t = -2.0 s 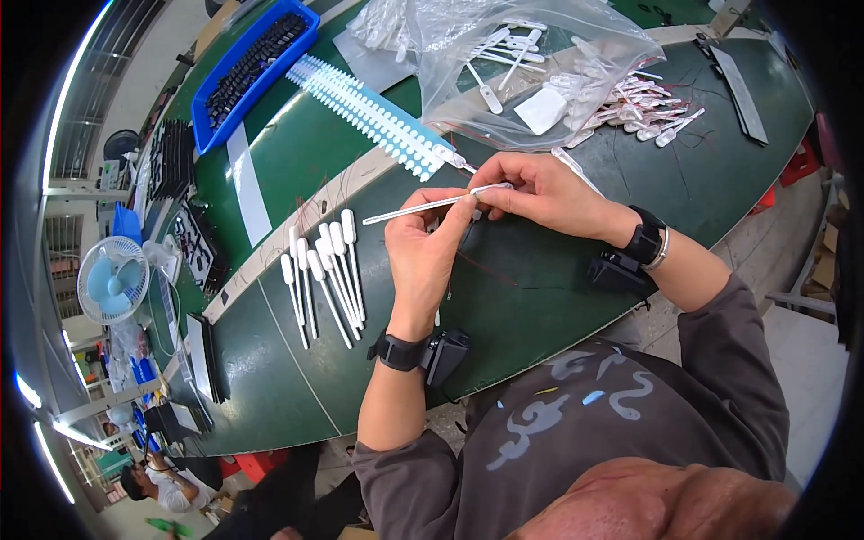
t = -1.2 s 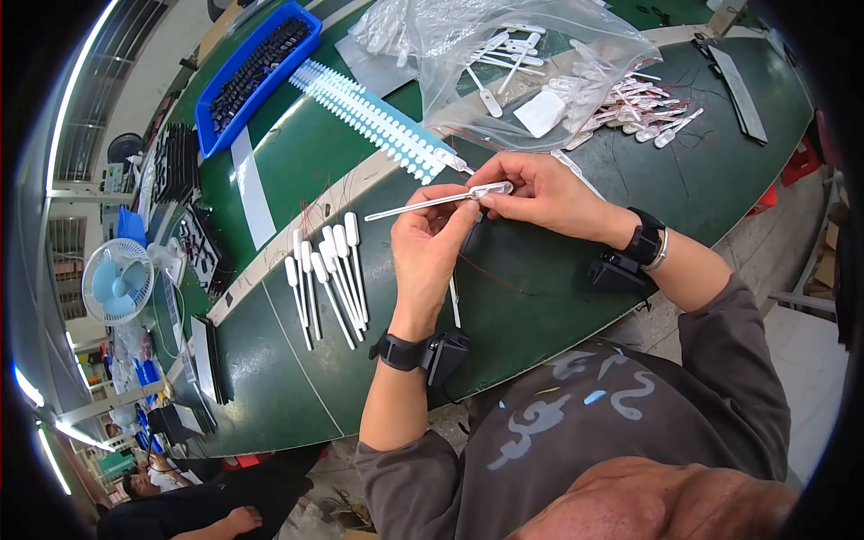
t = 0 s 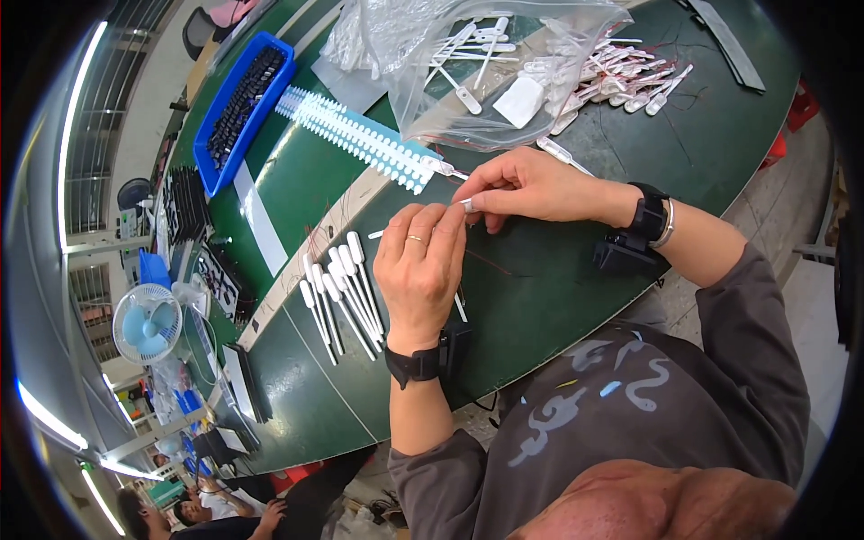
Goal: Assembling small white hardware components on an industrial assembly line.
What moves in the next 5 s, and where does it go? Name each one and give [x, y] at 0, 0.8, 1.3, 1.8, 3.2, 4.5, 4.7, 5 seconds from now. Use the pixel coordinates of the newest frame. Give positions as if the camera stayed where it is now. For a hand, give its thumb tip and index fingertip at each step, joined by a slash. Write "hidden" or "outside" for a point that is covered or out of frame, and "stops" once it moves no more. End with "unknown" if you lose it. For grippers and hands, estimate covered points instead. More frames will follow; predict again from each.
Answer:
right hand: [475, 206]/[460, 206] [486, 201]/[451, 181] [487, 203]/[449, 177] [478, 205]/[459, 201] [475, 195]/[466, 196] [482, 214]/[468, 203] [482, 218]/[469, 206] [483, 218]/[471, 210]

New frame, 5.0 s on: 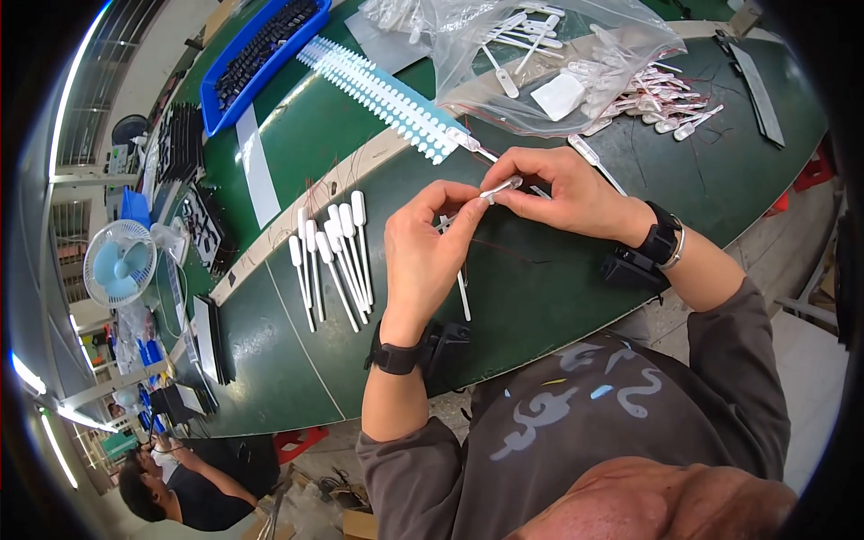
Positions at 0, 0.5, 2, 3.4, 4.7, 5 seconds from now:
left hand: [479, 201]/[473, 198] [483, 204]/[478, 202] [478, 193]/[484, 182] [492, 204]/[489, 198] stops
right hand: [504, 201]/[493, 190] [504, 202]/[496, 193] [509, 152]/[500, 177] [519, 183]/[522, 180] [512, 185]/[512, 184] [511, 192]/[515, 190]

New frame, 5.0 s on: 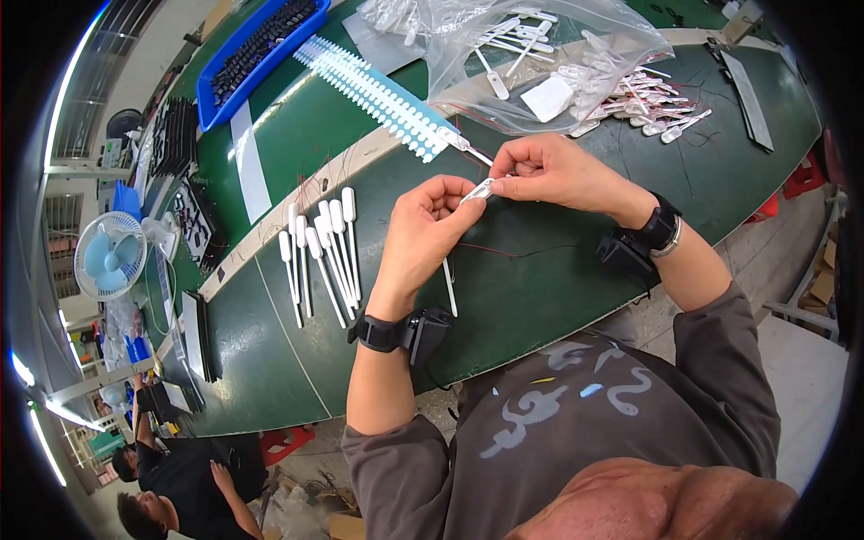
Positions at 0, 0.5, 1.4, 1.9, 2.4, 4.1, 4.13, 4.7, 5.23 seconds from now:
white plastic stem housing with red and black wires: [474, 194] [476, 189] [427, 201] [456, 214] [485, 190] [487, 194] stops
left hand: [481, 201]/[477, 197] [478, 201]/[478, 207] [421, 166]/[443, 168] [465, 177]/[481, 185] [487, 195]/[497, 204] [486, 200]/[495, 215] [487, 200]/[496, 214] [487, 200]/[498, 213] [493, 205]/[496, 213]
right hand: [498, 191]/[503, 189] [491, 192]/[491, 186] [494, 216]/[489, 207] [494, 205]/[488, 189] [525, 183]/[519, 168] [512, 188]/[496, 180] [512, 188]/[497, 180] [510, 185]/[506, 177] [510, 192]/[506, 189]

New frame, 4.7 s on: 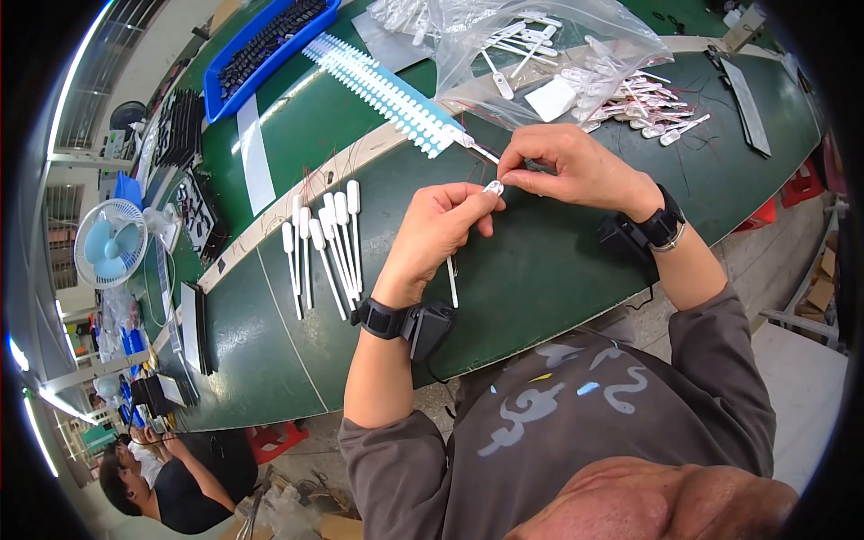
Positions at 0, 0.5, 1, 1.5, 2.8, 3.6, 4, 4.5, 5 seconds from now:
white plastic stem housing with red and black wires: [491, 190] [490, 194] [484, 200] [472, 175] [473, 147] [471, 182] [470, 188] [449, 194] [463, 197]
white plastic stem cover half: [451, 266] [451, 266] [451, 266] [451, 266] [459, 185] [485, 173] [483, 179] [466, 182] [481, 182]
left hand: [490, 195]/[500, 208] [496, 200]/[499, 209] [486, 184]/[495, 203] [351, 162]/[364, 163] [444, 205]/[437, 183] [461, 197]/[457, 177] [459, 204]/[456, 183] [447, 206]/[439, 183] [454, 210]/[446, 186]
right hand: [513, 181]/[509, 173] [513, 187]/[509, 185] [512, 185]/[515, 188] [517, 151]/[519, 161] [513, 130]/[512, 142] [494, 170]/[498, 182] [491, 176]/[494, 187] [500, 152]/[474, 156] [493, 201]/[467, 182]

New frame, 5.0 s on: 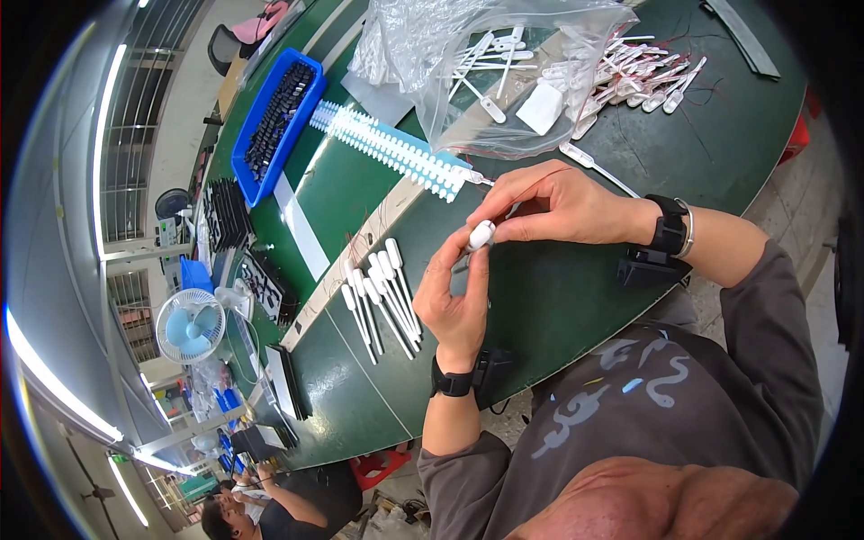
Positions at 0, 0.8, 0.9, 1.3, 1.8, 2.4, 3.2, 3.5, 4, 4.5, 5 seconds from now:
white plastic stem housing with red and black wires: [479, 240] [491, 243] [492, 247] [498, 247] [497, 241] [504, 268] [492, 287] [493, 285] [481, 285] [487, 272] [489, 266]
white plastic stem cover half: [478, 236] [487, 238] [489, 242] [494, 242] [494, 238] [500, 263] [490, 282] [491, 281] [478, 282] [485, 267] [487, 262]
left hand: [479, 250]/[464, 231] [484, 251]/[469, 240] [486, 252]/[469, 241] [497, 257]/[480, 251] [495, 253]/[480, 245] [506, 275]/[481, 259] [498, 293]/[482, 266] [485, 298]/[475, 277] [448, 277]/[447, 274] [448, 265]/[448, 266] [449, 261]/[453, 264]
right hand: [504, 241]/[475, 229] [502, 249]/[481, 234] [506, 252]/[485, 237] [510, 253]/[489, 239] [509, 247]/[492, 236] [506, 280]/[490, 265] [488, 314]/[471, 302] [488, 305]/[477, 294] [477, 301]/[460, 278] [477, 291]/[460, 266] [478, 285]/[464, 264]

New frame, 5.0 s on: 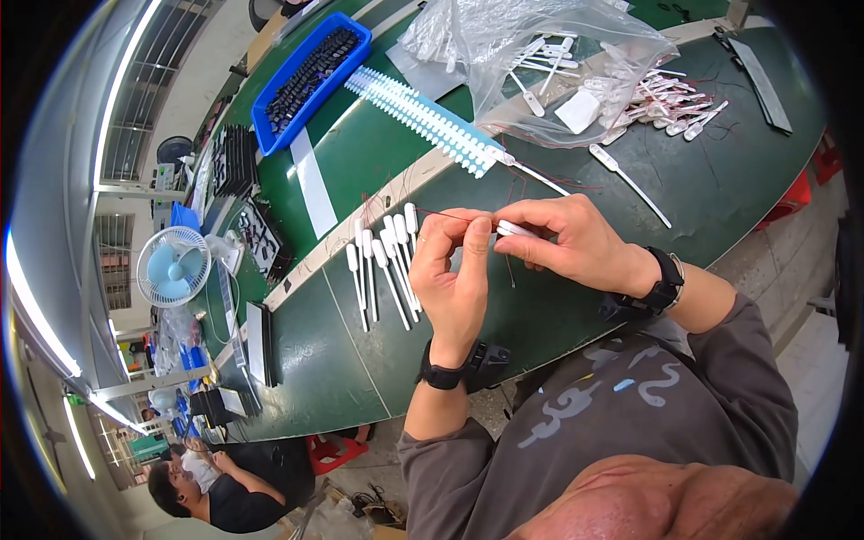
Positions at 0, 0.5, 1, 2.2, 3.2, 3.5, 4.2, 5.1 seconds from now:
left hand: [481, 222]/[482, 227] [487, 221]/[486, 228] [536, 242]/[531, 226] [498, 231]/[491, 225] [498, 223]/[503, 205] [504, 227]/[507, 215] [508, 249]/[505, 238] [505, 232]/[503, 224]
right hand: [504, 249]/[492, 229] [508, 243]/[491, 234] [528, 226]/[501, 221] [512, 252]/[504, 229] [515, 239]/[518, 208] [521, 237]/[525, 211] [523, 256]/[528, 232] [521, 239]/[520, 227]

